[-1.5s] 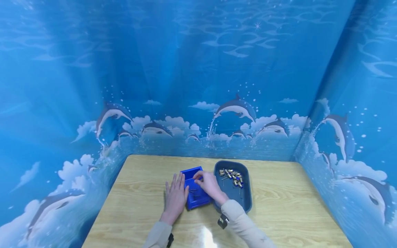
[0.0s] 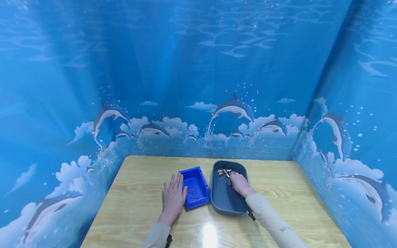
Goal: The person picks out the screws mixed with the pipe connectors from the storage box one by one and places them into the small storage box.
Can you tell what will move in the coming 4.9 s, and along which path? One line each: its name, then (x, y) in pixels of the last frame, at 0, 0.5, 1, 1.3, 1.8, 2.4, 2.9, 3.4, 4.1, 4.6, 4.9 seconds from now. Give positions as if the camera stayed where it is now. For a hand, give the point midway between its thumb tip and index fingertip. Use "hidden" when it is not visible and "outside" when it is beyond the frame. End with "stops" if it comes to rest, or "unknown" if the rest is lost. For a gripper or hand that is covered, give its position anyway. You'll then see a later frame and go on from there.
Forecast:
small metal screw: hidden hidden (229, 180) (227, 178) (222, 177) (204, 173) (190, 184) (189, 190) stops
right hand: (232, 185) (232, 186) (230, 183) (227, 180) (223, 178) (204, 175) (191, 186) (190, 192) (187, 188) (195, 176) (207, 175)

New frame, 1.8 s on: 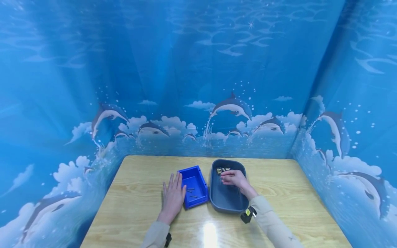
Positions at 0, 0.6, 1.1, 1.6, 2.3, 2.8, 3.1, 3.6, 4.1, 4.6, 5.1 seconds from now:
small metal screw: (221, 176) (203, 172) (189, 183) (188, 189) stops
small metal screw: (237, 191) (237, 191) (237, 191) (237, 191) (237, 191) hidden hidden hidden hidden (235, 193) (230, 186)
right hand: (222, 176) (202, 174) (190, 185) (189, 191) (186, 187) (194, 175) (206, 174) (225, 179) (235, 188) (237, 190) (231, 187)

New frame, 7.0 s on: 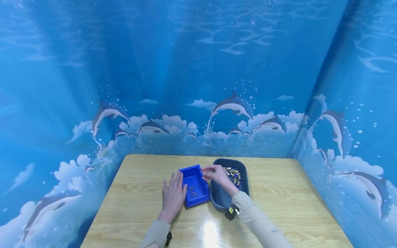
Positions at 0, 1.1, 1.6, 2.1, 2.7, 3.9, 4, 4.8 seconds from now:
small metal screw: (202, 170) hidden hidden (192, 189) stops
small metal screw: hidden (235, 190) (235, 190) hidden hidden (235, 191) (235, 192) (226, 177)
right hand: (202, 172) (191, 185) (190, 183) (194, 170) (217, 165) (235, 190) (235, 189) (227, 179)

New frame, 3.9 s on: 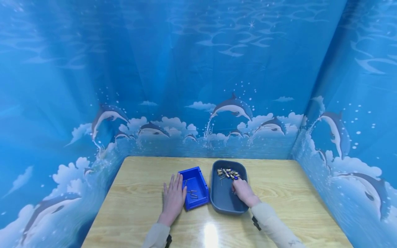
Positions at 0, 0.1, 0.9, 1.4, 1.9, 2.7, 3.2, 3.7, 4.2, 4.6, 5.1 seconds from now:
small metal screw: (234, 193) (235, 193) (226, 178) (224, 178) (213, 173) (187, 179) stops
right hand: (235, 191) (235, 191) (227, 181) (226, 179) (215, 173) (187, 180) (188, 185) (186, 182) (191, 171) (207, 164) (226, 169)

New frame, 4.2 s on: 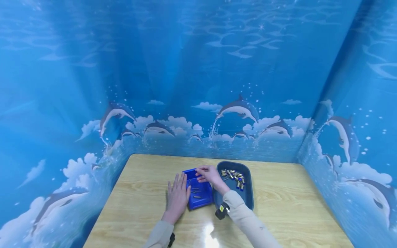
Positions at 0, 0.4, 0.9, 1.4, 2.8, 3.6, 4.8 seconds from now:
small metal screw: hidden hidden hidden (233, 174) (228, 171) (210, 168) (192, 188)
right hand: (196, 170) (212, 164) (230, 170) (233, 175) (229, 171) (211, 170) (192, 189)

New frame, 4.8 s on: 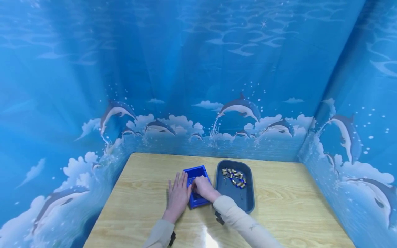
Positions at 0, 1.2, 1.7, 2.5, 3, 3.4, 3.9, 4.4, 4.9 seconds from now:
small metal screw: hidden hidden hidden hidden hidden hidden (238, 193) (233, 182) (230, 179)
right hand: (192, 188) (200, 171) (219, 166) (237, 185) (241, 187) (241, 191) (240, 192) (234, 185) (231, 180)

